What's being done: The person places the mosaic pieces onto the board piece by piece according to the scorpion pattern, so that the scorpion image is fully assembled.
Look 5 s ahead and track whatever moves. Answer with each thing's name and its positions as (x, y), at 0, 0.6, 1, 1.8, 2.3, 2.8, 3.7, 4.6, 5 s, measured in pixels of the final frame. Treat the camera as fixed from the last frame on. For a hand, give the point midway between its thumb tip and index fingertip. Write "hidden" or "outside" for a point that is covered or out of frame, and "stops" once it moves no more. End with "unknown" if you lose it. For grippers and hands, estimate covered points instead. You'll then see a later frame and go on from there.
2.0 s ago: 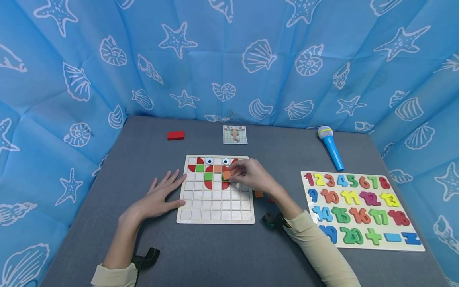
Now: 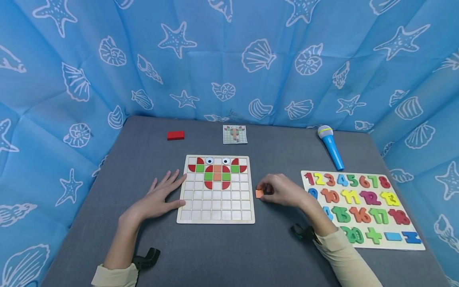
orange square tile: (260, 194) (246, 188) (225, 186) (217, 185) stops
orange square tile: (271, 186) (271, 186) (271, 186) (271, 186) hidden hidden (260, 185) (223, 194) (217, 194)
right hand: (263, 194) (251, 190) (229, 189) (222, 188) (234, 187) (265, 185) (263, 184) (228, 196) (223, 196)

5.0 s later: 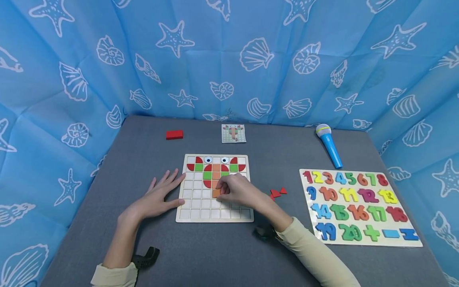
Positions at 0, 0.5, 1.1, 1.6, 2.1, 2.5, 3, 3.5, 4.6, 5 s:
red quarter-circle tile: (275, 193) (275, 193) (275, 193) (275, 193) (275, 193) (275, 192) (269, 189) (241, 199) (219, 203) (215, 203)
right hand: (222, 195) (222, 195) (236, 195) (269, 192) (279, 193) (278, 194) (270, 193) (244, 200) (225, 205) (221, 207)

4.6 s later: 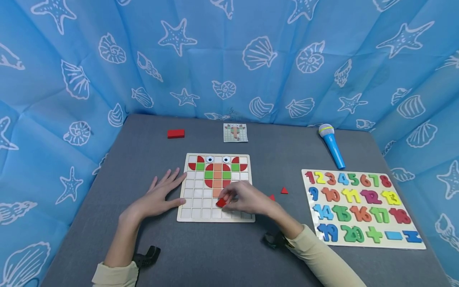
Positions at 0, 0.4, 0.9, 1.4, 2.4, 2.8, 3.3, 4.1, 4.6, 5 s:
red triangle tile: (273, 197) (273, 197) (273, 197) (271, 197) (268, 198) (247, 198) (227, 202) stops
right hand: (227, 205) (223, 207) (223, 204) (249, 199) (274, 198) (253, 199) (233, 202) (232, 201) (259, 197) (286, 192)

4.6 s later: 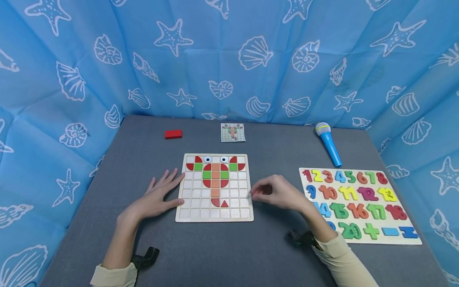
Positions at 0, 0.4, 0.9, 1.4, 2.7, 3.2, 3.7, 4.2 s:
red triangle tile: (283, 190) (283, 190) (283, 190) (265, 196) (225, 214) stops
right hand: (257, 196) (283, 190) (287, 191) (271, 197) (229, 214) stops

